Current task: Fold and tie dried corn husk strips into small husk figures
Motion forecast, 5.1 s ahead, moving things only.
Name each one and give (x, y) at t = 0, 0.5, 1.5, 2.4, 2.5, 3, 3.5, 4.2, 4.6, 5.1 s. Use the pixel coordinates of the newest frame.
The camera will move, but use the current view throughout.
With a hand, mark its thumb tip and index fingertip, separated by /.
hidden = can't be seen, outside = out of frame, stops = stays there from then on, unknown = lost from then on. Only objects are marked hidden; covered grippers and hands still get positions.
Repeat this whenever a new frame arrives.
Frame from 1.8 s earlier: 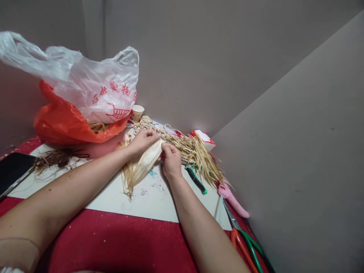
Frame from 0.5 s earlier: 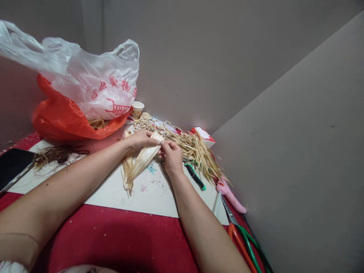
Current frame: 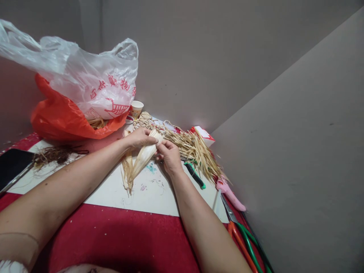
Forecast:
wide pale corn husk: (145, 155) (145, 155) (154, 151) (136, 141) (138, 141) (153, 144) (148, 143) (142, 136) (149, 144) (155, 145)
thin husk strip: hidden hidden hidden (275, 108) (243, 114) (185, 136) (211, 118) hidden hidden hidden
left hand: (158, 143)/(157, 142) (159, 142)/(156, 143) (162, 140)/(155, 139) (152, 123)/(148, 127) (157, 123)/(153, 127) (177, 142)/(168, 144) (168, 135)/(163, 139) (151, 119)/(157, 127) (156, 125)/(162, 127) (160, 140)/(159, 140)
right hand: (156, 143)/(159, 147) (157, 142)/(160, 146) (162, 144)/(163, 147) (290, 125)/(290, 129) (257, 127)/(255, 131) (190, 138)/(189, 140) (216, 130)/(215, 134) (215, 137)/(221, 138) (165, 127)/(167, 132) (160, 138)/(161, 141)

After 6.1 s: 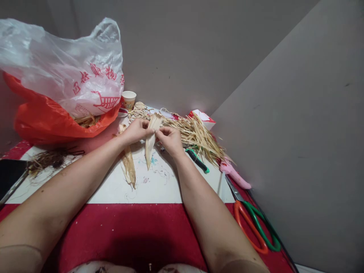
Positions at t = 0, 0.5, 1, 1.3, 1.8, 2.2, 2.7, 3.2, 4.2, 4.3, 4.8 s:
wide pale corn husk: (151, 139) (150, 140) (151, 128) (142, 119) (146, 127) (152, 139) (152, 144) (151, 145) (142, 120) (139, 121) (151, 136)
thin husk strip: hidden hidden (164, 131) (190, 102) hidden hidden hidden hidden hidden hidden hidden
thin husk strip: hidden hidden hidden hidden hidden hidden hidden hidden (209, 105) (258, 101) hidden
left hand: (155, 133)/(155, 133) (154, 133)/(155, 134) (157, 126)/(151, 128) (145, 120)/(142, 119) (151, 121)/(149, 119) (156, 131)/(154, 126) (156, 135)/(152, 135) (155, 135)/(152, 136) (142, 117)/(140, 115) (141, 117)/(139, 114) (157, 125)/(154, 125)
right hand: (156, 132)/(155, 137) (155, 133)/(157, 137) (167, 123)/(168, 125) (192, 106)/(195, 112) (227, 116)/(225, 117) (153, 128)/(155, 129) (156, 132)/(159, 136) (156, 134)/(157, 139) (206, 108)/(212, 115) (252, 98)/(255, 106) (221, 111)/(218, 110)

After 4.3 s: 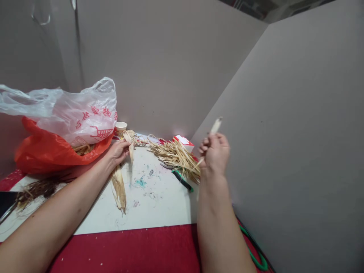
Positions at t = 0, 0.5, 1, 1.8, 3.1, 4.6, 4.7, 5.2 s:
wide pale corn husk: (131, 148) (141, 161) (142, 167) (145, 168) (145, 165) (147, 163) (148, 159) (136, 145)
left hand: (133, 144)/(131, 142) (146, 152)/(143, 151) (146, 159)/(144, 157) (146, 160)/(145, 161) (146, 154)/(145, 153) (146, 155)/(144, 147) (146, 153)/(144, 146) (139, 148)/(135, 142)
right hand: (208, 133)/(211, 138) (191, 141)/(190, 140) (144, 156)/(148, 159) (148, 159)/(150, 161) (179, 146)/(178, 145) (154, 157)/(156, 157) (154, 153)/(158, 154) (199, 135)/(203, 143)

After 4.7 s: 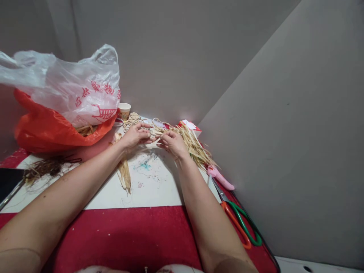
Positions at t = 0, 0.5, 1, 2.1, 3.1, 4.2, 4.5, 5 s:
wide pale corn husk: (152, 143) (141, 127) (154, 145) hidden hidden hidden hidden hidden
long tan corn husk: (125, 171) (125, 171) (125, 171) (122, 169) (135, 144) (168, 124) (185, 112) (222, 105)
thin husk strip: hidden (222, 120) (163, 142) hidden hidden hidden hidden hidden
left hand: (151, 136)/(149, 128) (143, 130)/(140, 123) (156, 137)/(153, 128) (120, 120)/(118, 113) (142, 125)/(138, 131) (126, 118)/(124, 128) (139, 129)/(136, 128) (156, 137)/(153, 140)
right hand: (160, 136)/(163, 137) (212, 116)/(215, 125) (157, 127)/(159, 133) (121, 152)/(124, 154) (140, 135)/(141, 137) (166, 122)/(167, 127) (181, 114)/(181, 119) (209, 110)/(206, 116)

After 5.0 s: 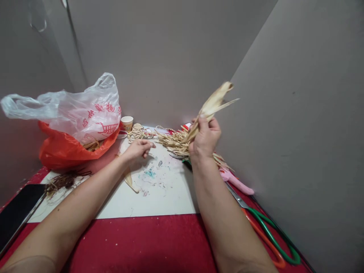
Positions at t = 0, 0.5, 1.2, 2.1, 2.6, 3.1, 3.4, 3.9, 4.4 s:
long tan corn husk: (209, 109) (163, 132) (152, 138) (159, 133) (160, 133) (153, 135) (142, 132) (140, 141) (142, 133)
left hand: (156, 145)/(154, 149) (149, 114)/(140, 128) (117, 160)/(113, 156) (138, 148)/(141, 148) (138, 170)/(141, 175) (90, 174)/(83, 174) (135, 135)/(138, 127) (131, 142)/(126, 145) (100, 147)/(98, 148)
right hand: (201, 114)/(201, 120) (159, 133)/(159, 137) (149, 143)/(149, 146) (156, 139)/(156, 143) (156, 140)/(157, 143) (151, 143)/(152, 147) (144, 148)/(141, 150) (146, 148)/(140, 145) (151, 144)/(147, 144)

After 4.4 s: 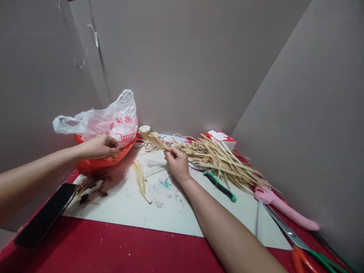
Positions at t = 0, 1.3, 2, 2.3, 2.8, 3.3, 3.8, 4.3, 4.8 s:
long tan corn husk: (156, 142) (164, 148) (159, 153) (176, 175) stops
small yellowish corn husk: (140, 178) (140, 178) (140, 178) (137, 178) (145, 159) (146, 150) (161, 135) (171, 153) (161, 156)
right hand: (166, 152)/(162, 152) (164, 154)/(163, 156) (161, 155)/(159, 155) (143, 183)/(146, 183) (153, 167)/(154, 167) (152, 159)/(154, 160) (162, 151)/(162, 153) (175, 146)/(176, 148) (169, 151)/(172, 153)

